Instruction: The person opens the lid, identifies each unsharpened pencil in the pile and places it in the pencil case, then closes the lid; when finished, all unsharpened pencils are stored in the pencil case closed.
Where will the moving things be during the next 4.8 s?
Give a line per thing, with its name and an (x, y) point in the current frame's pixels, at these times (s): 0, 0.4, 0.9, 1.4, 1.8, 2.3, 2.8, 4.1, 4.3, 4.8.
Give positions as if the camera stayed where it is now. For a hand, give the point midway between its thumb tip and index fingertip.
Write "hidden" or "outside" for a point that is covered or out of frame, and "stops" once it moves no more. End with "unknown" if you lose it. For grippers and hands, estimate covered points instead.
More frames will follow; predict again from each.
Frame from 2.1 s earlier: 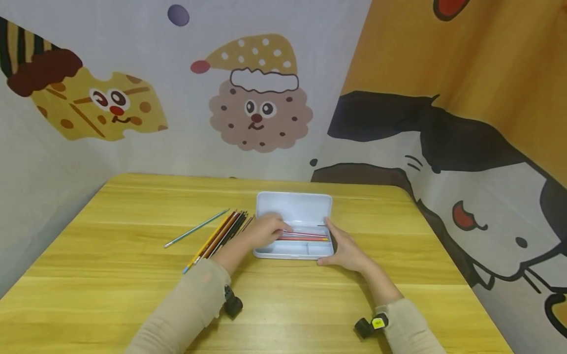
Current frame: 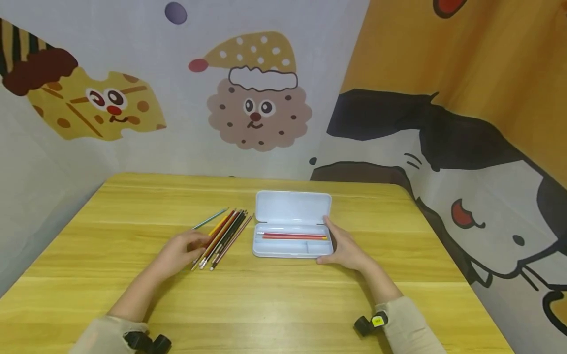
yellow pencil with blue eraser: (211, 237) (203, 240) (203, 241) (205, 239) (209, 234) (243, 230) (268, 225) (293, 232) stops
left hand: (209, 246) (205, 244) (201, 245) (200, 245) (209, 237) (245, 232) (269, 228) (292, 233) (292, 232) (288, 235)

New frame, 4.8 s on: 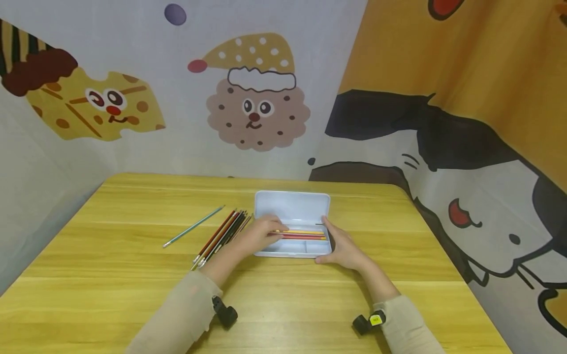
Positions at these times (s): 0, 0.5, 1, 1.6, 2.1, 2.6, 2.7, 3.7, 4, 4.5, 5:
pale gold patterned pencil: hidden hidden hidden (218, 236) (218, 236) (218, 236) (218, 236) (242, 231) (258, 229) (280, 225) (287, 226)
red and black striped pencil: (214, 236) (214, 236) (214, 236) (213, 237) (205, 233) (203, 227) stops
left hand: (286, 235) (258, 244) (223, 245) (210, 249) (209, 249) (207, 247) (207, 246) (230, 238) (244, 235) (264, 229) (277, 228)

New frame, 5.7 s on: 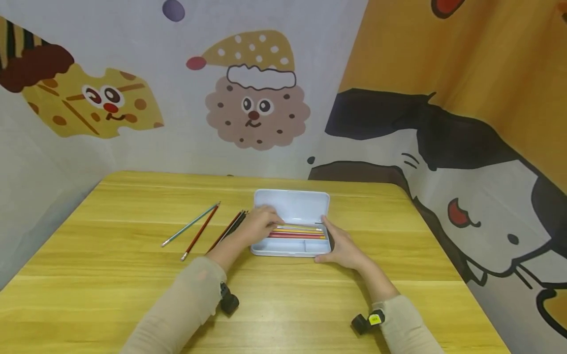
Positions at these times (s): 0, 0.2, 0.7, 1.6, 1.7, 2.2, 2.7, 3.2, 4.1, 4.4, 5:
black and silver pencil: hidden hidden hidden (224, 238) (224, 238) (224, 238) (223, 238) (221, 238) (225, 229) (231, 226) (264, 226)
dark red striped pencil: (222, 235) (222, 235) (222, 235) (222, 235) (222, 235) (219, 235) (213, 237) (208, 237) stops
left hand: (282, 227) (283, 227) (281, 228) (231, 236) (226, 238) (220, 247) (216, 248) (214, 247) (215, 240) (219, 237) (251, 233)

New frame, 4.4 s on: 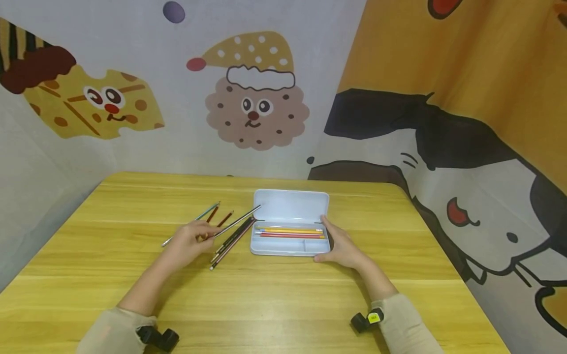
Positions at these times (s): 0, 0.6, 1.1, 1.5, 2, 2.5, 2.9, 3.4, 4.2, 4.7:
black and silver pencil: (231, 225) (264, 226) (285, 225) (291, 228) stops
left hand: (219, 236) (251, 233) (271, 229) (280, 229) (280, 231) (280, 230) (278, 216) (262, 187) (263, 189) (264, 193)

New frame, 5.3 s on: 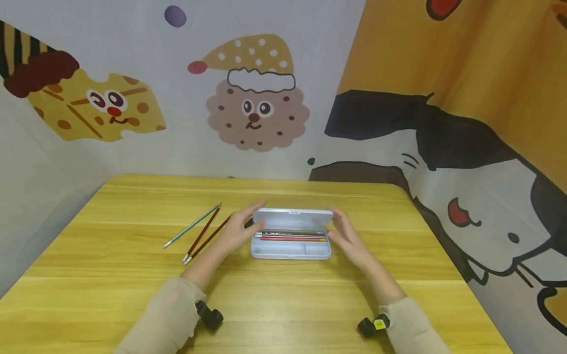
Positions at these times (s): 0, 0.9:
left hand: (267, 213) (275, 245)
right hand: (331, 221) (318, 249)

